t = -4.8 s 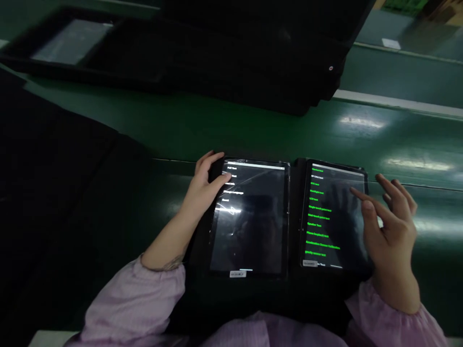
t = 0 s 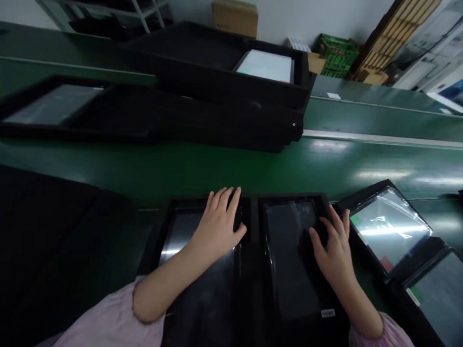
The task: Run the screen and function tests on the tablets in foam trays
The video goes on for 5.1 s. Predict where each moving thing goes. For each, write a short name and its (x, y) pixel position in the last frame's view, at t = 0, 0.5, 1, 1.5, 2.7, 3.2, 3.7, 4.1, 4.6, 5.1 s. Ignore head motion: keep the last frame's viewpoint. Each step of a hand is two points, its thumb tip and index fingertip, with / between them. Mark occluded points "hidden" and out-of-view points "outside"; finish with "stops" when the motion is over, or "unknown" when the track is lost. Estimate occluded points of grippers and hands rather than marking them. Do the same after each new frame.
black foam tray with two tablets: (253, 270) (251, 269) (249, 275) (254, 262) (275, 246) stops
right hand: (310, 228)/(315, 217) (306, 221)/(313, 209) (327, 277)/(326, 261) (348, 255)/(338, 243) (316, 251)/(306, 244) (361, 245)/(346, 236) (325, 258)/(313, 256) (331, 290)/(318, 291) (339, 284)/(330, 275) (322, 294)/(308, 292)

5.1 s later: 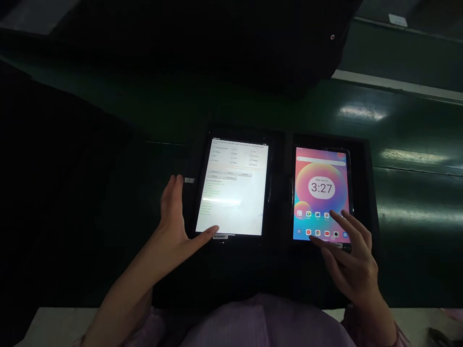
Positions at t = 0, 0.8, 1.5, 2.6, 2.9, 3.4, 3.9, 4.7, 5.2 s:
left hand: (218, 224)/(176, 173) (199, 217)/(168, 179) (203, 220)/(178, 179) (202, 212)/(182, 176) (186, 187)/(180, 168) (181, 172)/(175, 162) (178, 171)/(180, 166) (177, 173)/(176, 164) (177, 172)/(175, 163)
right hand: (323, 243)/(309, 238) (324, 237)/(310, 237) (313, 237)/(303, 236) (321, 230)/(312, 228) (353, 195)/(343, 194) (346, 193)/(336, 187) (341, 198)/(328, 195) (356, 193)/(342, 190) (348, 193)/(335, 189)

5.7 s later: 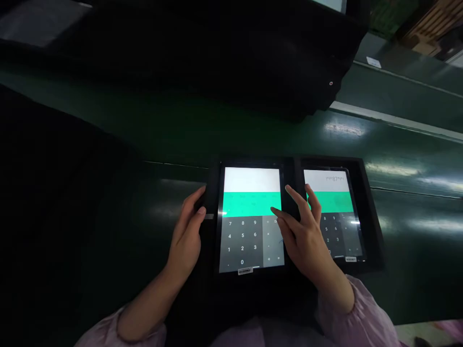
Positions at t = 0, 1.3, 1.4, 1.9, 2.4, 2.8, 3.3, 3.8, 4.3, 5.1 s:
black foam tray with two tablets: (295, 218) (301, 217) (301, 217) (296, 219) (287, 218) (285, 217) (279, 217) (285, 215) (288, 215) (290, 216)
left hand: (204, 204)/(206, 189) (224, 216)/(208, 184) (218, 217)/(208, 184) (216, 219)/(207, 183) (222, 194)/(208, 172) (228, 183)/(212, 158) (221, 200)/(209, 176) (219, 207)/(205, 183) (219, 206)/(207, 180) (225, 182)/(212, 162)
right hand: (281, 220)/(270, 210) (282, 213)/(269, 206) (277, 216)/(264, 207) (300, 213)/(288, 203) (333, 208)/(325, 196) (366, 223)/(357, 211) (343, 243)/(331, 237) (327, 247)/(317, 243) (344, 237)/(333, 238) (351, 217)/(341, 210)

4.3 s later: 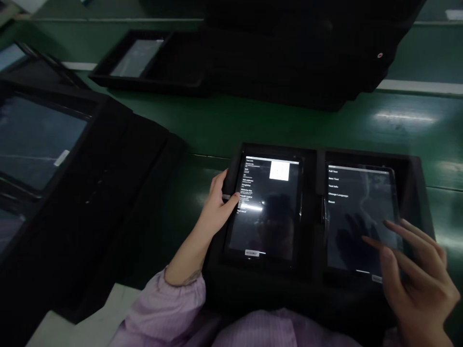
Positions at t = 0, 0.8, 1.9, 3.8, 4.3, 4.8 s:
black foam tray with two tablets: (313, 214) (316, 215) (303, 217) (435, 229) outside outside
black foam tray with two tablets: (33, 188) (33, 188) hidden hidden (43, 180) (277, 258)
left hand: (237, 192)/(229, 169) (243, 170)/(235, 153) (238, 181)/(228, 163) unknown
right hand: (378, 243)/(360, 241) (388, 218)/(371, 207) (369, 214)/(353, 203) unknown

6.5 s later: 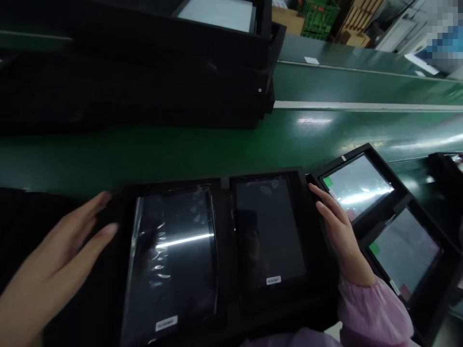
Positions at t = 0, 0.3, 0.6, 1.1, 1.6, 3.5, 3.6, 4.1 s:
black foam tray with two tablets: (227, 253) (232, 249) (254, 233) (258, 225) (256, 225) hidden (250, 221) (249, 221)
right hand: (312, 201)/(306, 187) (320, 192)/(314, 185) (329, 201)/(319, 193) (304, 226)/(294, 227) (330, 205)/(330, 193) (291, 262)/(274, 257) (289, 262)/(272, 258) (299, 256)/(280, 255)

